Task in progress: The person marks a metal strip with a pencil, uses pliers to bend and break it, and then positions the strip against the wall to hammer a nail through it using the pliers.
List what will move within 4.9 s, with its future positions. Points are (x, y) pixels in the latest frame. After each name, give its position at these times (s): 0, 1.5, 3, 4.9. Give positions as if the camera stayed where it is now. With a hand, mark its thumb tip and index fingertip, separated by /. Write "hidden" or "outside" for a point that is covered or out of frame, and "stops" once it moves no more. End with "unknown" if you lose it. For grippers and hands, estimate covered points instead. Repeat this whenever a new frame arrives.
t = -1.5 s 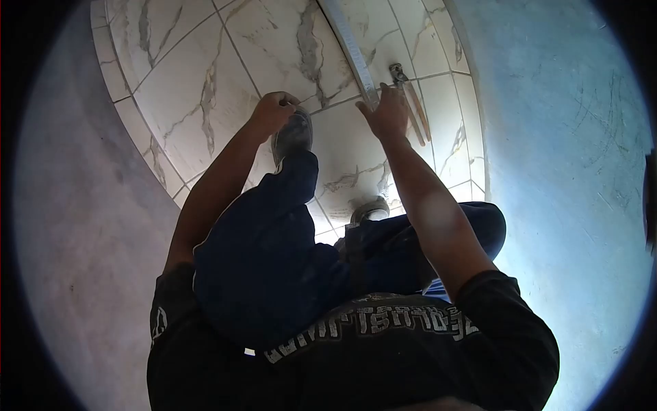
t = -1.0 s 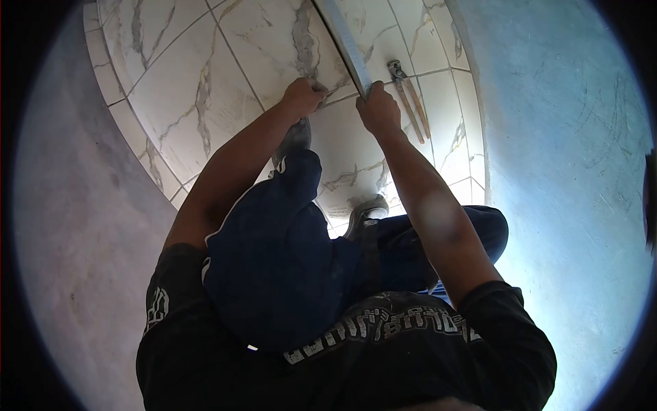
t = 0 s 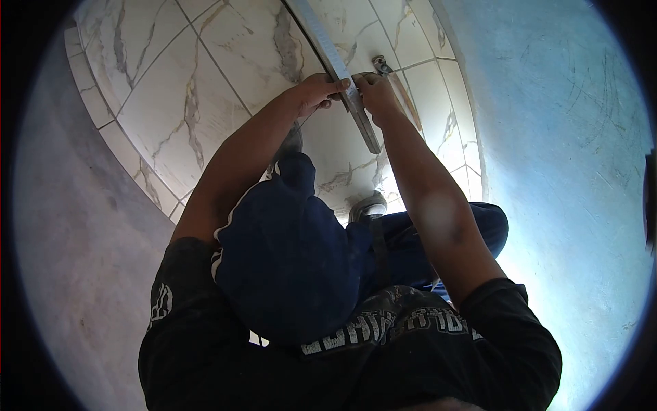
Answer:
long silver metal strip: (331, 59) (323, 53) (331, 61) (311, 28)
left hand: (352, 81)/(350, 88) (342, 90)/(328, 82) (344, 89)/(336, 90) (332, 77)/(338, 65)
right hand: (355, 78)/(353, 84) (340, 94)/(345, 91) (348, 86)/(355, 88) (346, 92)/(350, 94)

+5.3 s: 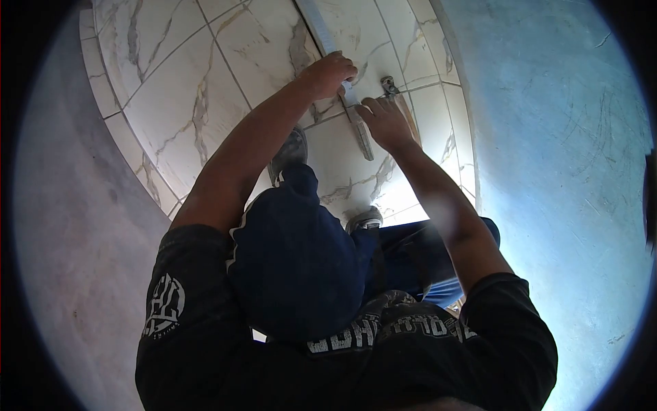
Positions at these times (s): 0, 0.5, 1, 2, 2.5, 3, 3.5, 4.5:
long silver metal strip: (331, 53) (335, 63) (339, 76) (341, 80) (342, 88) (342, 90) stops
long-handled pincer pliers: (403, 109) (403, 109) (397, 102) (411, 105) (401, 88) (404, 93) (376, 106) (381, 148)
right hand: (363, 117)/(365, 114) (360, 112)/(364, 111) (390, 107)/(401, 96) (392, 102)/(390, 93) (369, 102)/(368, 94) (372, 100)/(374, 98) (385, 113)/(389, 113) (362, 142)/(375, 125)

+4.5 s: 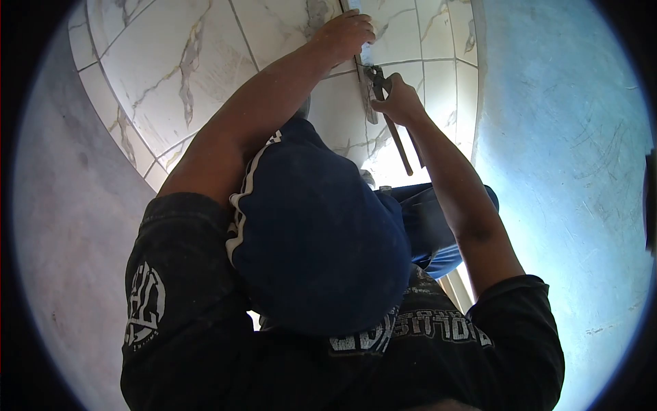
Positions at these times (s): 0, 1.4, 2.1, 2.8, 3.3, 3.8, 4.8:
long-handled pincer pliers: (392, 113) (387, 114) (398, 95) (392, 99) (395, 115) (390, 102) (392, 118)
right hand: (374, 104)/(387, 89) (381, 96)/(380, 106) (392, 107)/(403, 102) (390, 106)/(396, 103) (389, 104)/(382, 116) (388, 118)/(401, 105) (389, 110)/(376, 122)

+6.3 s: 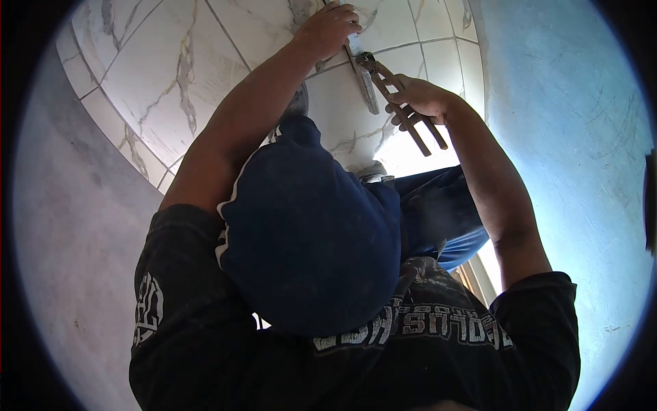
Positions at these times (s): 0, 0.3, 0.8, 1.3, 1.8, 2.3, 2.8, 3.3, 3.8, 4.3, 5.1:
long-handled pincer pliers: (400, 101) (399, 101) (397, 100) (395, 97) (394, 95) (383, 97) (386, 118) (379, 108) (382, 98) (388, 93) (404, 95)
left hand: (342, 41)/(358, 29) (343, 41)/(359, 29) (343, 40)/(359, 29) (344, 37)/(358, 29) (344, 40)/(358, 29) (344, 40)/(359, 28) (349, 72)/(344, 64) (363, 105)/(356, 108) (364, 98)/(359, 100) (371, 90)/(367, 94) (386, 81)/(389, 90)
right hand: (390, 98)/(387, 87) (389, 95)/(386, 86) (378, 100)/(384, 87) (386, 111)/(397, 83) (389, 91)/(386, 83) (373, 90)/(369, 93) (387, 114)/(371, 100) (385, 87)/(379, 97) (380, 75)/(386, 86) (386, 66)/(394, 77) (394, 71)/(388, 78)

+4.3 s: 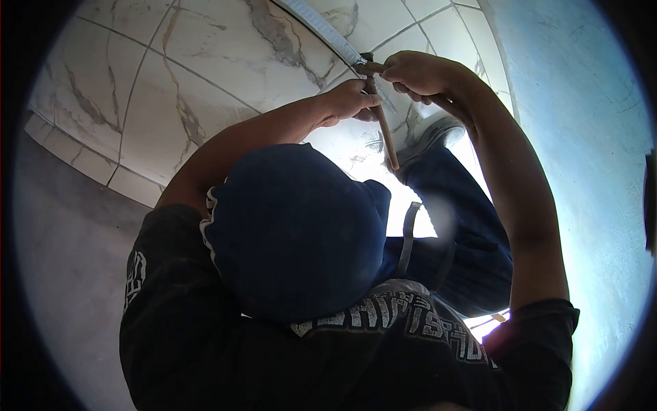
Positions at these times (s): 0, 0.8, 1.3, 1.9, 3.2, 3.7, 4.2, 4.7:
long-handled pincer pliers: (397, 100) (414, 98) (418, 90) (411, 108) (410, 105) (402, 107) (404, 108) (406, 98)
left hand: (380, 98)/(377, 101) (392, 86)/(398, 94) (390, 85)/(393, 99) (341, 21)/outside (342, 16)/outside (340, 17)/outside stops
right hand: (386, 76)/(397, 85) (395, 79)/(392, 83) (418, 96)/(399, 81) (408, 117)/(401, 108) (412, 115)/(398, 114) (405, 119)/(408, 115) (396, 129)/(395, 117) (410, 117)/(418, 103)

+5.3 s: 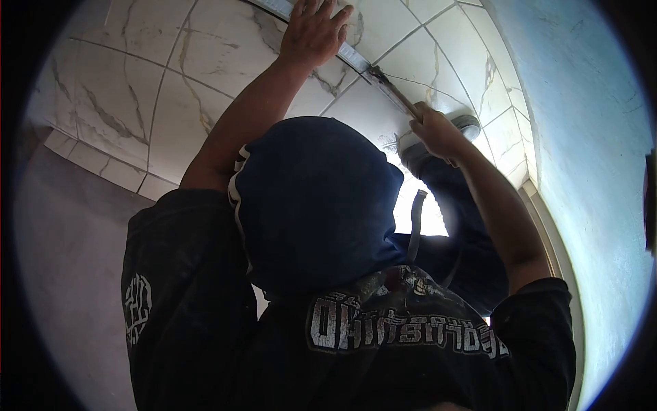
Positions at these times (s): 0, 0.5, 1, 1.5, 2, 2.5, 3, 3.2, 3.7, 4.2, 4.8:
long-handled pincer pliers: (413, 111) (416, 107) (418, 108) (413, 107) (413, 112) (419, 112) (422, 97) (422, 94) (423, 98) (410, 88) (412, 100)
thin metal wire: (413, 81) hidden hidden hidden hidden (414, 82) hidden hidden hidden (413, 67) hidden
right hand: (413, 121)/(413, 114) (412, 116)/(408, 120) (423, 117)/(405, 120) (413, 118)/(414, 115) (409, 120)/(401, 123) (414, 127)/(406, 113) (430, 115)/(431, 84) (432, 107)/(431, 77) (417, 101)/(414, 72) (414, 98)/(413, 87) (416, 102)/(411, 93)

